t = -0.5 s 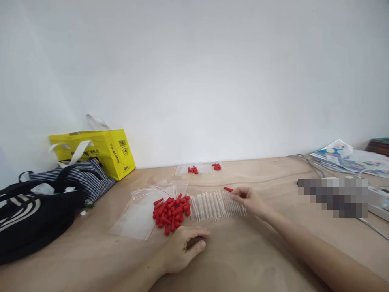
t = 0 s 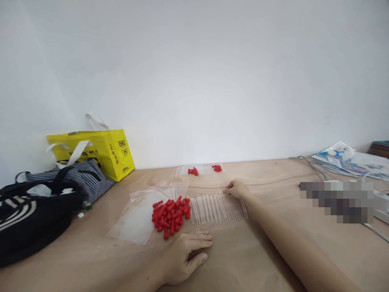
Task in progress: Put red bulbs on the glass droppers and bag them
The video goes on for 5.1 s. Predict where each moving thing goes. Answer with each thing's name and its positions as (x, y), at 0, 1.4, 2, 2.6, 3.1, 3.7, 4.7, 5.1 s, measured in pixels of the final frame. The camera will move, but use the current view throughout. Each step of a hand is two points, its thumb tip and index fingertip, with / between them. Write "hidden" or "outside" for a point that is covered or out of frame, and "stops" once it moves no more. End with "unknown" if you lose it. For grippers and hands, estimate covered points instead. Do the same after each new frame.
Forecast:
clear glass dropper tube: hidden hidden (241, 200) (241, 188) (216, 219) (215, 223) (218, 229) (220, 230)
left hand: (206, 257)/(217, 246) (206, 230)/(205, 229) (205, 230)/(205, 229) (206, 229)/(205, 229) (204, 226)/(208, 225) (207, 224)/(210, 227) (209, 230)/(211, 241) (209, 233)/(213, 231)
right hand: (225, 193)/(228, 193) (241, 201)/(249, 207) (241, 201)/(248, 207) (241, 191)/(242, 196) (224, 223)/(215, 221) (223, 227)/(216, 226) (230, 229)/(219, 231) (227, 230)/(221, 232)

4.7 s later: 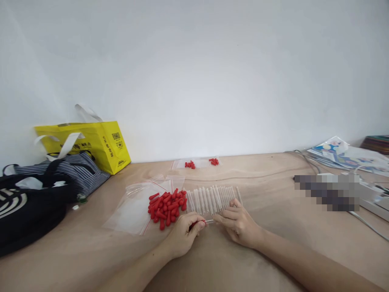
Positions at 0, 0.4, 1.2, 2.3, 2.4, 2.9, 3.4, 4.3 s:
red rubber bulb: (202, 222) (199, 222) (198, 221) (200, 224) (199, 223) (200, 223) (200, 221) (239, 185)
clear glass dropper tube: (213, 221) (215, 222) (212, 221) (210, 224) (211, 222) (213, 222) (213, 220) (243, 193)
left hand: (205, 221)/(206, 232) (204, 225)/(209, 223) (203, 221)/(207, 221) (207, 225)/(209, 229) (206, 225)/(208, 222) (205, 224)/(206, 227) (206, 222)/(207, 224) (199, 218)/(202, 211)
right hand: (225, 221)/(214, 223) (222, 222)/(216, 223) (219, 224)/(215, 228) (214, 224)/(211, 230) (215, 224)/(210, 226) (220, 222)/(216, 226) (219, 220)/(217, 228) (244, 194)/(243, 199)

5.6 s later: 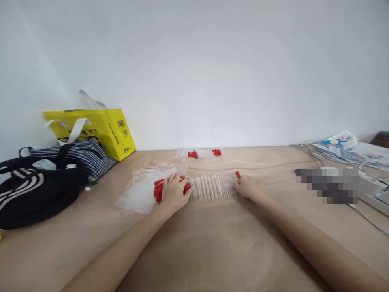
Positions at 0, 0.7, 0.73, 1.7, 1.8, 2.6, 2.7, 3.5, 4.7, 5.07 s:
red rubber bulb: hidden (197, 187) (197, 186) (201, 194) (202, 195) (202, 196) (202, 196) (201, 197) (234, 175) (236, 175)
clear glass dropper tube: hidden (215, 183) (213, 183) (210, 194) (210, 195) (211, 195) (210, 196) (209, 196) (237, 183) hidden
left hand: (190, 188)/(189, 187) (204, 189)/(201, 185) (204, 189)/(201, 186) (205, 192)/(204, 195) (206, 194)/(205, 196) (204, 196)/(206, 198) (204, 196)/(205, 198) (205, 197)/(207, 198) (183, 189)/(184, 185) (182, 185)/(181, 189)
right hand: (237, 183)/(240, 186) (220, 185)/(213, 182) (220, 186)/(212, 183) (219, 196)/(212, 196) (220, 196)/(213, 198) (220, 196)/(213, 197) (220, 196)/(213, 198) (216, 197)/(210, 198) (240, 184)/(238, 183) (235, 182)/(237, 185)

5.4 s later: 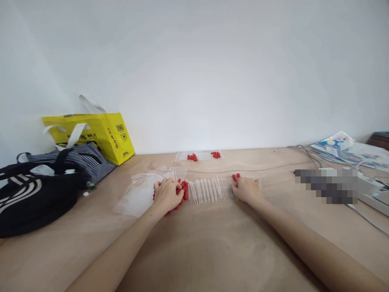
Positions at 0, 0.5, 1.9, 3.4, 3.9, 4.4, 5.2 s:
red rubber bulb: hidden hidden (201, 200) (202, 206) (203, 204) (203, 205) (232, 174)
clear glass dropper tube: hidden hidden (211, 201) (208, 206) (213, 203) (212, 205) (238, 181)
left hand: (181, 190)/(181, 194) (183, 187)/(183, 190) (202, 201)/(205, 203) (205, 206)/(205, 212) (203, 206)/(206, 205) (205, 206)/(206, 210) (192, 197)/(195, 190)
right hand: (236, 185)/(239, 190) (235, 185)/(239, 189) (218, 202)/(213, 206) (217, 205)/(213, 211) (218, 204)/(213, 204) (217, 204)/(214, 208) (236, 179)/(235, 179)

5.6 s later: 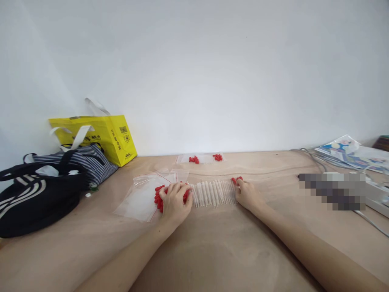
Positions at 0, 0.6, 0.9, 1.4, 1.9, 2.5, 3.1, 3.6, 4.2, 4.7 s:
red rubber bulb: hidden hidden hidden hidden (192, 186) (201, 207) (200, 209) (201, 211) stops
clear glass dropper tube: hidden hidden hidden hidden (232, 180) (215, 207) (212, 208) (212, 210) stops
left hand: (189, 193)/(192, 192) (186, 191)/(187, 193) (187, 191)/(187, 193) (186, 191)/(187, 192) (193, 190)/(195, 189) (202, 209)/(206, 207) (203, 208)/(204, 211) (204, 211)/(204, 215) (205, 212)/(206, 218) (207, 214)/(207, 219)
right hand: (240, 189)/(237, 186) (235, 187)/(238, 191) (235, 188)/(238, 194) (235, 188)/(238, 194) (232, 184)/(234, 188) (223, 208)/(217, 209) (220, 212)/(212, 212) (220, 212)/(216, 217) (218, 213)/(216, 220) (218, 213)/(216, 221)

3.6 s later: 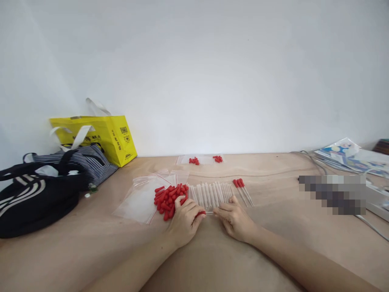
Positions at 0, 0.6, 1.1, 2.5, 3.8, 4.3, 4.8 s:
red rubber bulb: (201, 213) (202, 214) (202, 216) (230, 183) stops
clear glass dropper tube: (211, 213) (211, 214) (210, 215) (236, 190) hidden hidden (239, 196)
clear glass dropper tube: hidden hidden hidden hidden hidden (224, 196) (212, 211)
left hand: (204, 213)/(204, 217) (205, 215)/(206, 220) (207, 216)/(206, 221) (180, 202)/(182, 191) (181, 179)/(180, 183) (199, 216)/(202, 213) (201, 217)/(202, 218)
right hand: (220, 214)/(215, 219) (218, 215)/(215, 223) (218, 216)/(216, 223) (237, 189)/(234, 189) (236, 193)/(239, 197) (229, 198)/(227, 202) (221, 215)/(210, 212)

